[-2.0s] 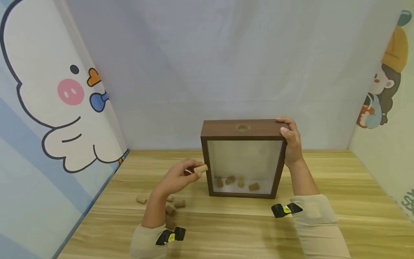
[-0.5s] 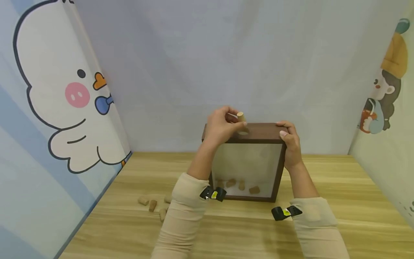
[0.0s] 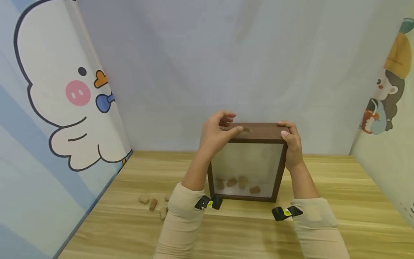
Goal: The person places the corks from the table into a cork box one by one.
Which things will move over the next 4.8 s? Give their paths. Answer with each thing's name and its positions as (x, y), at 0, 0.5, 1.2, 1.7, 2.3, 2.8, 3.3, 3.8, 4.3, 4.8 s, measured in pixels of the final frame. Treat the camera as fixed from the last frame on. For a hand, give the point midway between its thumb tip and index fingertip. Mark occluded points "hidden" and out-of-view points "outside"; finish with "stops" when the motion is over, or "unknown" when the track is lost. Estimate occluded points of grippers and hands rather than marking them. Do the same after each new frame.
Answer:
light tan cork: (253, 151) (266, 190) stops
light tan cork: (181, 203) (181, 203) (181, 203) (181, 203) (181, 203) (182, 202) (184, 201) (193, 186) (206, 167) (218, 142)
left hand: (235, 123) (218, 152) (196, 179) (186, 191) (181, 197) (182, 199) (184, 197) (195, 182) (206, 164) (218, 141)

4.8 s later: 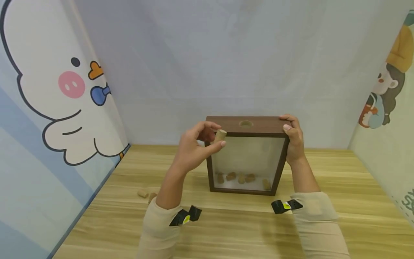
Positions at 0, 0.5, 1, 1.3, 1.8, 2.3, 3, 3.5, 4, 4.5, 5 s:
light tan cork: (220, 137) (233, 118) (245, 117) (246, 141) (247, 186) stops
light tan cork: (170, 192) (170, 192) (170, 192) (170, 192) (170, 192) (170, 192) (170, 192) (170, 192) (170, 194) (177, 188) (186, 174)
left hand: (220, 136) (232, 119) (243, 116) (235, 120) (199, 147) (177, 166) (170, 181) (171, 184) (171, 188) (178, 183) (187, 170)

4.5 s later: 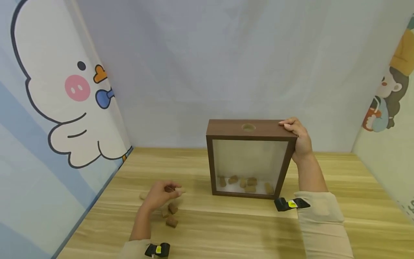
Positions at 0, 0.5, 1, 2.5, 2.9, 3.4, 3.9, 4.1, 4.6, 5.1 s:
light tan cork: (180, 191) (190, 177) (193, 159) (244, 114) (246, 116) (237, 182) stops
left hand: (181, 186) (190, 172) (192, 157) (243, 114) (245, 116) (226, 127) (207, 157) (201, 166) (186, 186) (174, 201)

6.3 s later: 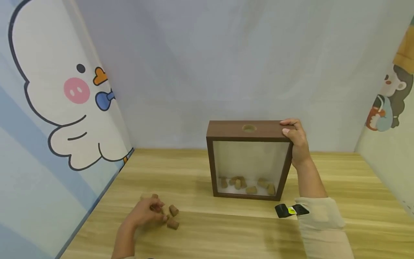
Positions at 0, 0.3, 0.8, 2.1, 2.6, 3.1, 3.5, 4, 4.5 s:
light tan cork: (166, 210) (173, 203) (189, 189) (223, 154) (231, 129) (250, 116) hidden hidden hidden
left hand: (167, 206) (173, 199) (188, 186) (221, 154) (231, 131) (246, 119) (249, 120) (228, 139) (208, 162)

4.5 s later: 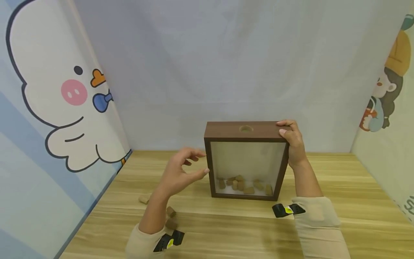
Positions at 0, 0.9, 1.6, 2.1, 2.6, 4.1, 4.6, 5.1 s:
brown cork: (171, 212) (171, 212) (171, 212) (170, 211) (173, 206) (207, 163) (220, 148) (236, 130)
left hand: (204, 162) (182, 194) (172, 200) (171, 205) (173, 202) (209, 161) (221, 147) (235, 129)

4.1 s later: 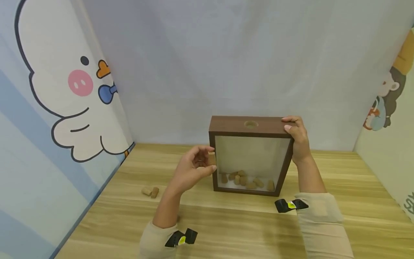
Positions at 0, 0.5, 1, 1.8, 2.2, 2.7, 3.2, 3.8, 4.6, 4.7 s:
brown cork: (212, 159) (225, 144) (242, 126) hidden hidden hidden hidden hidden hidden hidden
left hand: (212, 157) (225, 143) (240, 126) (248, 122) (232, 143) (213, 168) (201, 187) (184, 201) (172, 211) (172, 212)

